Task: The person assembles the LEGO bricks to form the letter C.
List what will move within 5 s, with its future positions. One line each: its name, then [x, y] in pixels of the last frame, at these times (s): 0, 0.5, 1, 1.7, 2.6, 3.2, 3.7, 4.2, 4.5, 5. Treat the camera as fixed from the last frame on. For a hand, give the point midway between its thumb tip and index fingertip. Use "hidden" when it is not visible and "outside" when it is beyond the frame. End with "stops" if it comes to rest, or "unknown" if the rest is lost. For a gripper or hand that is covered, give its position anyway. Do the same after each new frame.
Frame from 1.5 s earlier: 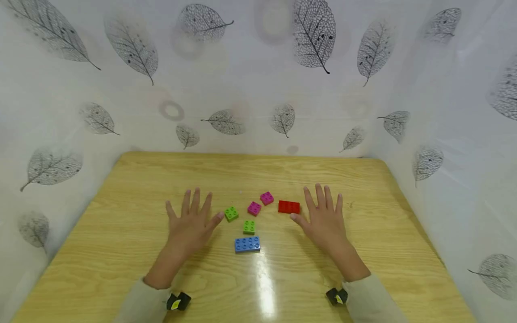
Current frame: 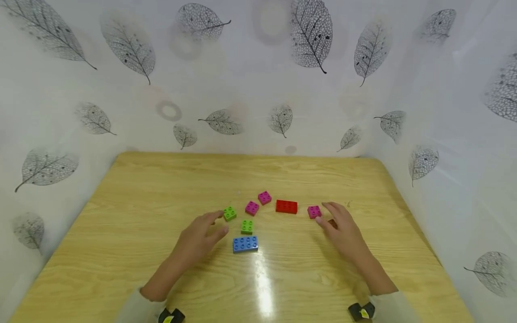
blue 2x4 brick: [246, 244] [246, 244] [245, 244] [254, 248] [263, 250] stops
orange-brown 2x2 brick: [332, 223] [331, 226] [329, 230] [306, 242] [280, 246] stops
left hand: [226, 221] [234, 239] [239, 244] [247, 247] [258, 250] stops
right hand: [319, 211] [330, 226] [329, 230] [304, 244] [277, 249] stops

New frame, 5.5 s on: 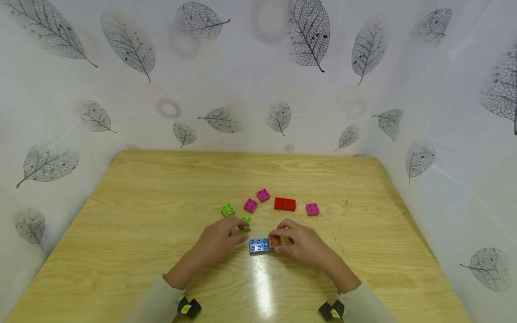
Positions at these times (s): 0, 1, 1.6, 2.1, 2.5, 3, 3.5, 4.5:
green 2x2 brick: [246, 223] [245, 225] [248, 228] [249, 239] stops

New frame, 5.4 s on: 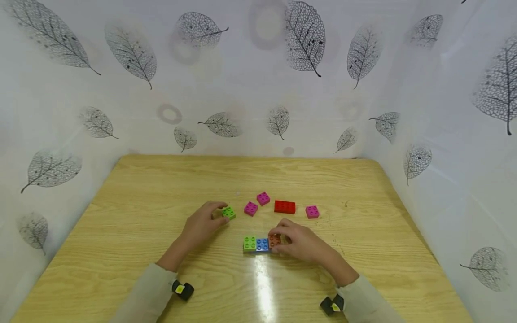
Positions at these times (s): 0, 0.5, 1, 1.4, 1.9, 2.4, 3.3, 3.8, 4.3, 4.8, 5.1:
green 2x2 brick: [229, 214] [229, 214] [230, 216] [238, 220] [248, 234] [250, 238] stops
left hand: [228, 213] [230, 213] [231, 215] [239, 220] [250, 234] [252, 240] [252, 241] [246, 222] [245, 211] [249, 207] [250, 208]

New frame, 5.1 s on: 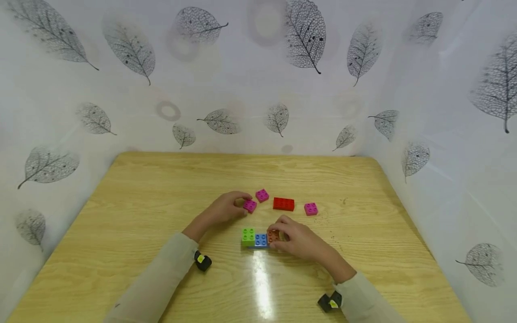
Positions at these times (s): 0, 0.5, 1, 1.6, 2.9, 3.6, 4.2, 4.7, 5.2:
pink 2x2 brick: [250, 205] [249, 207] [247, 212] [249, 224] [248, 231] stops
left hand: [250, 206] [249, 207] [246, 211] [248, 225] [248, 233] [249, 233] [249, 232] [246, 208] [254, 193]

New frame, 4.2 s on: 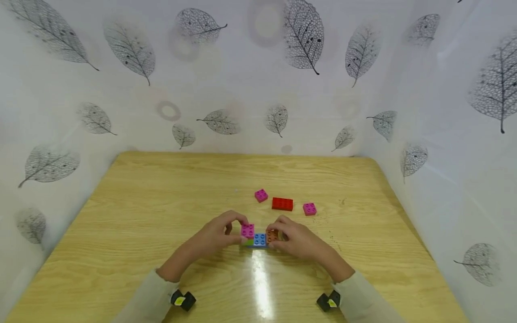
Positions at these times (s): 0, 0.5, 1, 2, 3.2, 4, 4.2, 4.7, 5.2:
pink 2x2 brick: [261, 195] [261, 195] [261, 195] [261, 196] [255, 198] [251, 209] [249, 213] [247, 225] [247, 226]
left hand: [247, 232] [245, 208] [252, 193] [263, 197] [256, 199] [252, 210] [252, 215] [250, 226] [250, 229]

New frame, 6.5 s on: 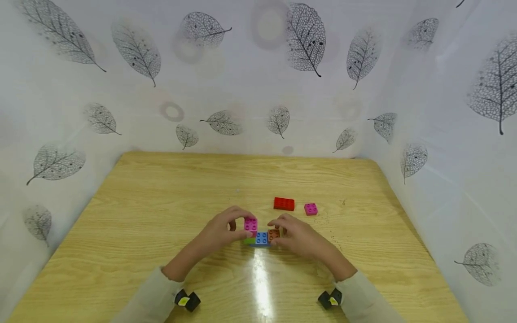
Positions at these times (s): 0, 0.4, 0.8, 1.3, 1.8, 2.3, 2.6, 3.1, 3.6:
right hand: [269, 234] [263, 223] [253, 225] [252, 228] [253, 227] [253, 228] [253, 227] [273, 207] [290, 201]

